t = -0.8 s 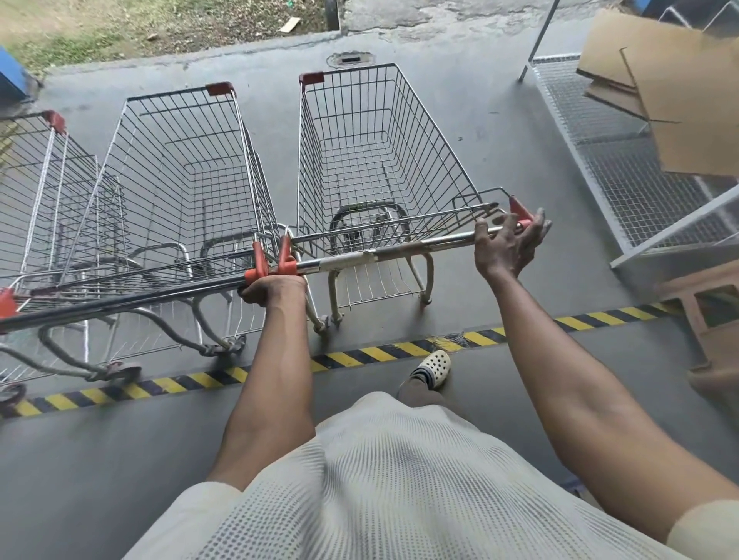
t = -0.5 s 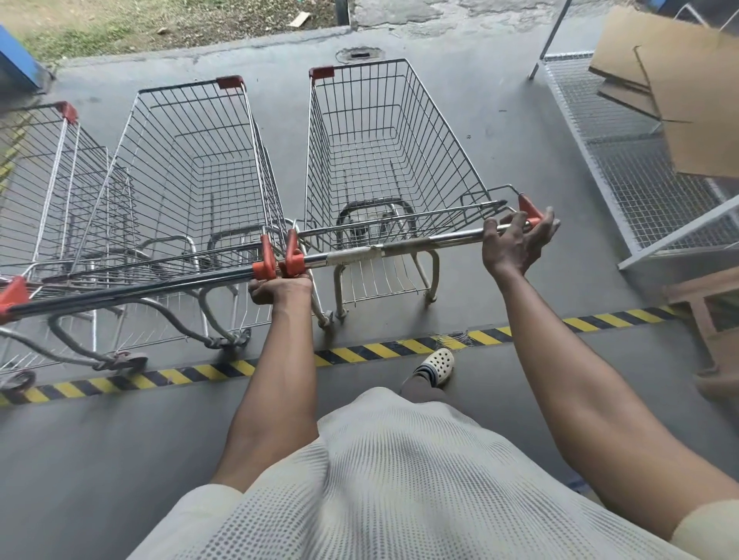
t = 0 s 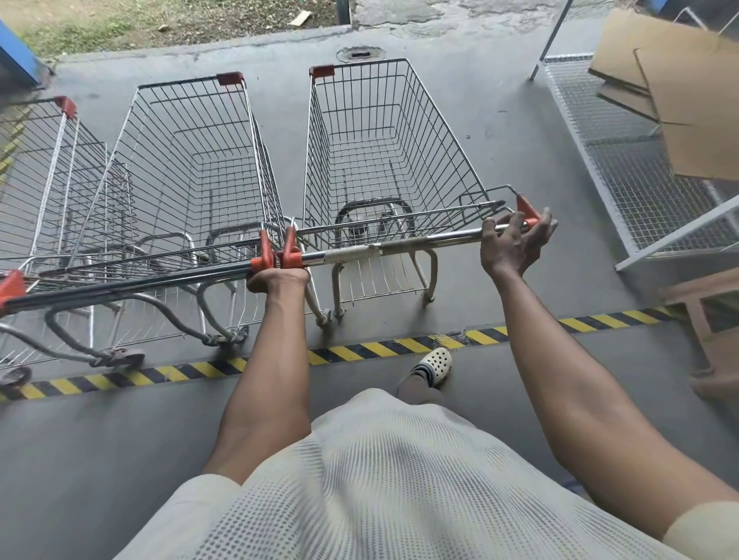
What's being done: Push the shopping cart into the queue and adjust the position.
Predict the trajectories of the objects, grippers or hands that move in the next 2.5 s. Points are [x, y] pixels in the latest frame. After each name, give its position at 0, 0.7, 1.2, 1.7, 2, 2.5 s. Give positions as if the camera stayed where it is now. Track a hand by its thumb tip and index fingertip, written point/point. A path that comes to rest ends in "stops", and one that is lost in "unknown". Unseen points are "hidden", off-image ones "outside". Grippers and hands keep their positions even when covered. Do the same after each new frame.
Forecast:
wire shopping cart with red corners and chrome handle: [382, 179] [383, 181] [380, 185] [374, 184] [368, 173] [367, 153]
left hand: [259, 276]/[268, 240] [370, 248]/[362, 246] [351, 259]/[345, 244] [352, 247]/[348, 249] [348, 236]/[345, 231] [307, 214]/[291, 216]
right hand: [490, 222]/[504, 225] [410, 251]/[416, 235] [407, 252]/[418, 234] [415, 237]/[418, 238] [403, 198]/[403, 224] [347, 208]/[352, 214]

